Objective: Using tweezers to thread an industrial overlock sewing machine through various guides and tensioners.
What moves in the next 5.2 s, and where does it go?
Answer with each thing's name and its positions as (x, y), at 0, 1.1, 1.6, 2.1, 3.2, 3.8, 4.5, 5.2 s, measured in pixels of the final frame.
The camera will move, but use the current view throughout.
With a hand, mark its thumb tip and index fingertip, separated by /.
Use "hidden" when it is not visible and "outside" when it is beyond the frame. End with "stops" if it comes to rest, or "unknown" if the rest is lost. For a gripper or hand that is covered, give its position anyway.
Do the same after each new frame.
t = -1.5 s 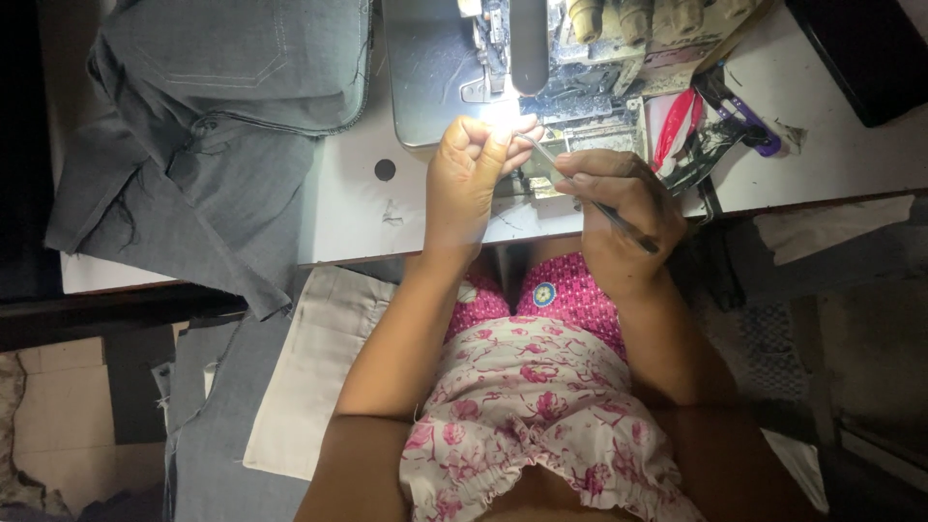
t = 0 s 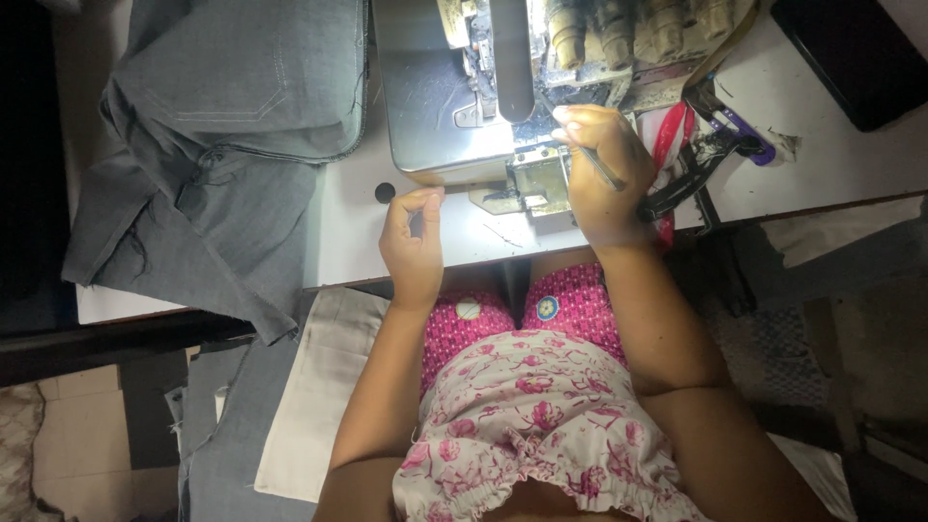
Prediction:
metal tweezers: (583, 149) (563, 160) (557, 164) (556, 162) (559, 163) (569, 148) stops
left hand: (432, 197)/(434, 205) (433, 197)/(435, 207) (434, 197)/(434, 208) (435, 197)/(435, 206) (434, 197)/(434, 206) (458, 138)/(456, 120) (456, 153)/(457, 131) (454, 154)/(459, 130)
right hand: (557, 119)/(567, 139) (550, 129)/(550, 146) (550, 133)/(544, 150) (546, 131)/(542, 150) (539, 131)/(543, 147) (539, 119)/(552, 127) (567, 122)/(559, 129) (565, 121)/(558, 127)

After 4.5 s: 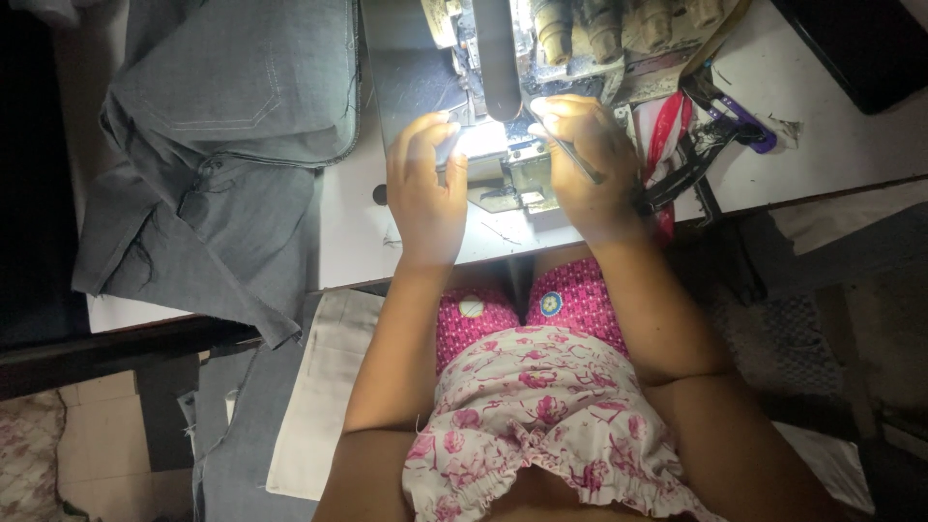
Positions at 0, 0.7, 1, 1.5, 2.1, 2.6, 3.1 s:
metal tweezers: (558, 142) (560, 142) (613, 208) (558, 133) (558, 132) (620, 160) (579, 128)
left hand: (451, 152)/(451, 131) (449, 154)/(452, 130) (495, 137)/(481, 112) (458, 146)/(456, 108) (457, 149)/(457, 108) (466, 121)/(468, 88) (460, 135)/(462, 106)
right hand: (560, 117)/(553, 125) (559, 117)/(551, 123) (562, 179)/(572, 187) (560, 114)/(553, 116) (554, 117)/(550, 118) (578, 145)/(588, 140) (558, 112)/(565, 121)

